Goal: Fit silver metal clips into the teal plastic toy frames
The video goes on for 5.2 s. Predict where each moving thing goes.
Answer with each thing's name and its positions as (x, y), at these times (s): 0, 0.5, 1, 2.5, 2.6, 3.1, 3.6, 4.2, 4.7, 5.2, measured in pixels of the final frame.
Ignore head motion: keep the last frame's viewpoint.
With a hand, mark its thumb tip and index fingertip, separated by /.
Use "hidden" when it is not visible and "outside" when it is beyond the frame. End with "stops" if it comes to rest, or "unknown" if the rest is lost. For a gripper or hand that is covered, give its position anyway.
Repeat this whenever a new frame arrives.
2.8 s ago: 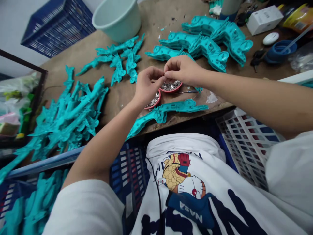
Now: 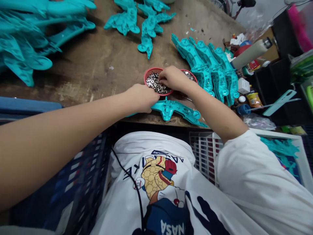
teal plastic toy frame: (167, 108) (165, 108) (165, 106) (168, 107) (168, 107) (173, 105) (173, 106) (169, 105) (172, 105) (174, 106)
left hand: (147, 109)/(153, 103) (146, 110)/(152, 103) (147, 108)/(149, 99) (163, 116)/(177, 109) (164, 117)/(178, 109) (163, 117)/(176, 109) (161, 116)/(174, 109) (159, 116)/(177, 110) (162, 116)/(176, 111) (162, 116)/(176, 111)
right hand: (161, 82)/(158, 83) (164, 81)/(163, 77) (184, 93)/(188, 93) (182, 103)/(179, 104) (183, 102)/(178, 104) (193, 96)/(188, 96) (190, 95)/(192, 101) (189, 110)/(190, 110) (190, 108)/(189, 110) (192, 109)/(189, 110)

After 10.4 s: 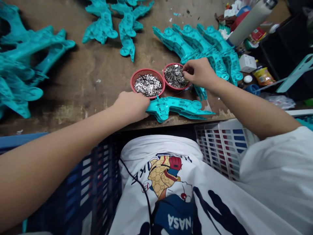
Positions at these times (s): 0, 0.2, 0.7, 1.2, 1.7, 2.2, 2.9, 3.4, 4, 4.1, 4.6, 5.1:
small silver metal clip: hidden hidden hidden hidden hidden hidden hidden hidden (147, 86) (146, 86) (151, 84) (163, 91)
left hand: (146, 114)/(146, 108) (147, 114)/(145, 107) (148, 114)/(146, 105) (149, 111)/(144, 103) (149, 93)/(141, 93) (148, 93)/(145, 93) (148, 90)/(149, 86) (146, 94)/(148, 93) (146, 89)/(146, 87) (147, 87)/(144, 85) (150, 86)/(148, 84) (159, 90)/(161, 94)
right hand: (181, 75)/(177, 73) (179, 85)/(181, 82) (181, 94)/(183, 94) (181, 102)/(181, 102) (181, 102)/(181, 102) (182, 100)/(179, 100) (180, 100)/(181, 101) (181, 100)/(178, 100) (180, 101)/(178, 101) (179, 101)/(177, 102) (180, 102)/(178, 98) (175, 100)/(168, 90)

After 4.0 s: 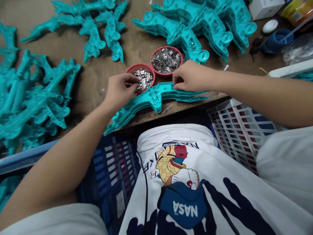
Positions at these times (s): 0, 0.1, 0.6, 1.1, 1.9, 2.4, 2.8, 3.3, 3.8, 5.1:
teal plastic toy frame: (155, 97) (155, 97) (154, 97) (155, 97) (168, 94) (169, 93) (169, 94) (170, 94) (170, 94) (167, 95)
small silver metal clip: (139, 82) (139, 82) (139, 79) (147, 82) (172, 83) (170, 84) (170, 85) (169, 85) (169, 85) hidden
left hand: (139, 85)/(139, 84) (139, 83)/(137, 82) (138, 81)/(136, 79) (143, 82)/(146, 85) (169, 106)/(174, 92) (170, 106)/(174, 94) (169, 105)/(174, 93) (168, 105)/(174, 91) (168, 104)/(174, 91) (164, 107)/(173, 87)
right hand: (174, 87)/(173, 88) (173, 88)/(173, 89) (173, 88)/(172, 85) (162, 87)/(152, 79) (175, 80)/(170, 86) (171, 84)/(171, 87) (169, 86)/(169, 88) (169, 85)/(168, 88) (168, 85)/(166, 87) unknown

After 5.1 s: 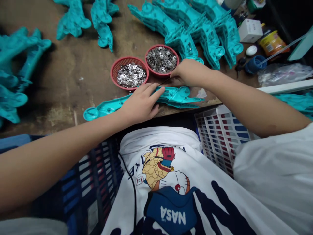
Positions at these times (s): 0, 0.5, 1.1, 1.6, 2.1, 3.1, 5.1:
teal plastic toy frame: (159, 95) (154, 97) (151, 98) (146, 97) (151, 97) stops
thin screwdriver with teal handle: hidden hidden (167, 85) (161, 88) (165, 89) (165, 70) hidden
left hand: (155, 108)/(166, 89) (151, 110)/(156, 95) (147, 111)/(152, 95) (147, 113)/(150, 98) (144, 112)/(154, 89) (144, 114)/(154, 89) (155, 107)/(153, 92)

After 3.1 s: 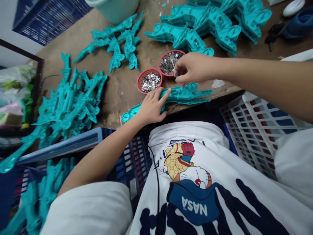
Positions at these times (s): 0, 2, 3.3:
teal plastic toy frame: (167, 96) (169, 95) (158, 100)
thin screwdriver with teal handle: (175, 70) hidden (186, 75)
left hand: (164, 112)/(169, 90) (171, 105)/(168, 92) (143, 82)/(151, 81)
right hand: (172, 81)/(173, 81) (181, 102)/(171, 88) (180, 101)/(171, 87)

